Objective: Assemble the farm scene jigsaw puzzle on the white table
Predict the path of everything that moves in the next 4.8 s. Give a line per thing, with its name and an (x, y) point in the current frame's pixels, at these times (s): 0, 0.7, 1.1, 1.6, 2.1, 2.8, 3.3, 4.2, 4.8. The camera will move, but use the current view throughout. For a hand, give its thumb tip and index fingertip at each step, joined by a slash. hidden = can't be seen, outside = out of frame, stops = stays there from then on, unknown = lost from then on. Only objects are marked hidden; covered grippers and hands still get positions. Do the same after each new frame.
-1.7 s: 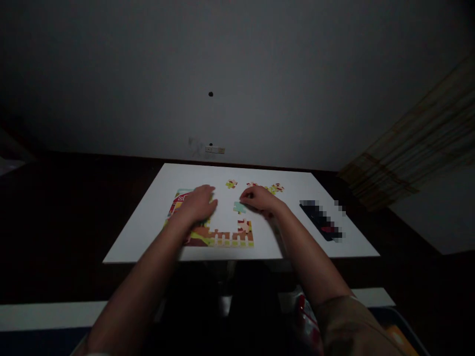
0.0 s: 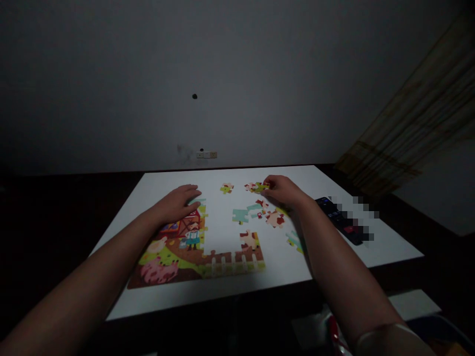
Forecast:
green puzzle piece with red detail: (260, 188) (215, 207) (210, 211) (211, 210) (229, 194) (270, 173) (267, 191) (266, 193) (265, 195)
light blue corner puzzle piece: (254, 210) (254, 210) (254, 210) (254, 210) (254, 210) (254, 210) (254, 210) (254, 210) (267, 181)
right hand: (265, 191)/(266, 187) (220, 205)/(217, 204) (216, 210)/(212, 208) (217, 205)/(214, 204) (230, 187)/(230, 187) (273, 166)/(271, 165) (272, 187)/(268, 182) (264, 213)/(256, 200) (271, 183)/(271, 181)

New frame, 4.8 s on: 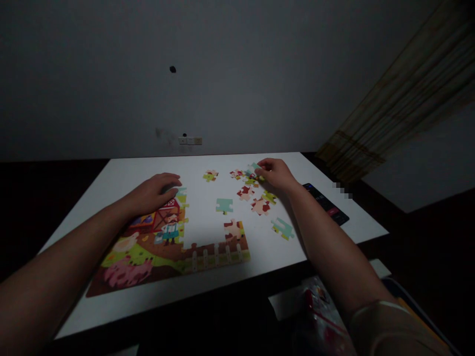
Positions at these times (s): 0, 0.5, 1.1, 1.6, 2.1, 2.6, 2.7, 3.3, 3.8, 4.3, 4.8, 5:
green edge puzzle piece: (269, 198) (269, 198) (269, 198) (269, 198) (269, 198) (270, 194) (271, 194) (278, 170) (270, 193) stops
right hand: (257, 170)/(257, 168) (255, 175)/(254, 166) (254, 176)/(253, 167) (254, 179)/(253, 172) (283, 199)/(273, 188) (279, 203)/(268, 191) (279, 203)/(268, 190) (281, 169)/(278, 164) (265, 182)/(261, 173) (264, 181)/(265, 176) (264, 188)/(262, 178) (267, 177)/(262, 170)

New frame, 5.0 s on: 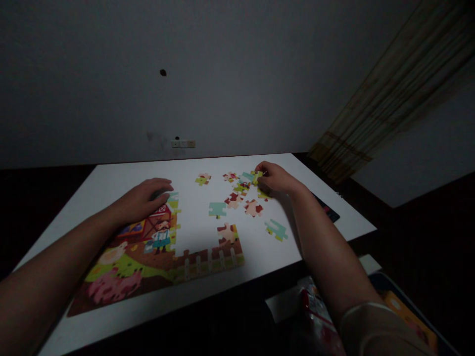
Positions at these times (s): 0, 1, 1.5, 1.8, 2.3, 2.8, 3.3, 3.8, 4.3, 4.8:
light blue sky puzzle piece: (217, 210) (217, 210) (216, 209) (215, 205) (215, 204) (230, 195) stops
blue and green cloud puzzle piece: (276, 229) (276, 229) (276, 229) (276, 229) (276, 229) (276, 229) (264, 223) (250, 216) (182, 199) (177, 200)
right hand: (260, 180)/(255, 172) (251, 183)/(246, 181) (225, 212)/(219, 207) (232, 194)/(226, 191) (234, 202)/(224, 203) (248, 193)/(239, 193) (273, 231)/(274, 222) (257, 220)/(253, 214) (187, 197)/(186, 194) (183, 197)/(181, 194)

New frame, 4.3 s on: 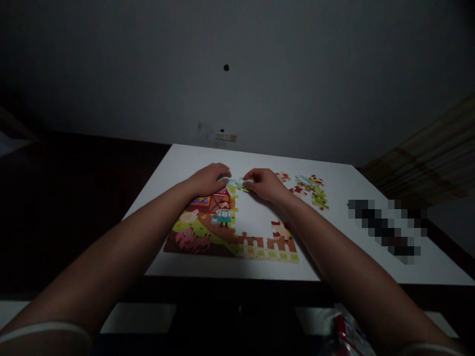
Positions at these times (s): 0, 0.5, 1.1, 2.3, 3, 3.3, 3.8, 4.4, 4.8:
light blue sky puzzle piece: (283, 192) (283, 192) (283, 192) (270, 187) (247, 185) (255, 185) stops
right hand: (245, 183)/(244, 181) (243, 183)/(239, 180) (272, 158)/(264, 154) (275, 184)/(270, 179) (255, 183)/(257, 183) (294, 167)/(290, 171) (318, 184)/(306, 180) (322, 176)/(312, 173) (310, 180)/(310, 177)

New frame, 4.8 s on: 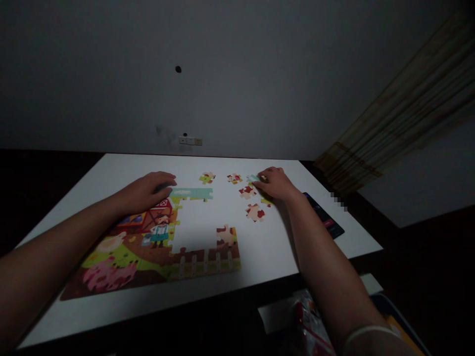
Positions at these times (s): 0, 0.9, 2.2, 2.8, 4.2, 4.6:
light blue corner puzzle piece: (254, 179) (217, 194) stops
right hand: (257, 181)/(259, 178) (222, 190)/(215, 189) (270, 178)/(272, 177) (268, 176)/(267, 172) (258, 182)/(255, 175) (259, 178)/(255, 173)

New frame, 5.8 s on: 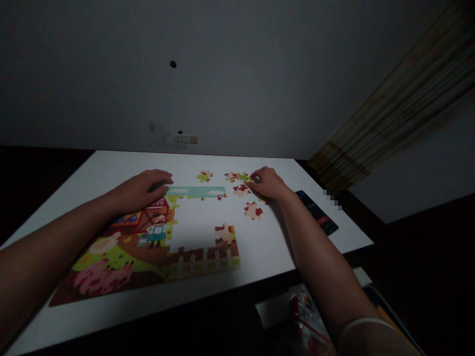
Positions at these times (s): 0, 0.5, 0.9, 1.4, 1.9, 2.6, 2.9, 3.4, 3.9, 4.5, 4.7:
green puzzle piece with red detail: (246, 179) (232, 189) (221, 199) stops
green edge puzzle piece: (265, 198) (265, 198) (265, 198) (265, 198) (265, 198) (265, 198) (265, 198) (265, 198) (264, 197) (260, 187) (260, 185)
green patterned puzzle piece: (263, 188) (263, 188) (263, 188) (263, 188) (263, 188) (263, 188) (263, 188) (255, 182) (250, 182) stops
right hand: (248, 184)/(253, 181) (241, 188)/(238, 186) (230, 198)/(227, 197) (228, 207)/(224, 199) (227, 211)/(220, 199) (274, 185)/(270, 185) (266, 196)/(265, 185) (261, 180)/(258, 177) (269, 204)/(265, 193) (266, 188)/(259, 184) (265, 183)/(259, 181)

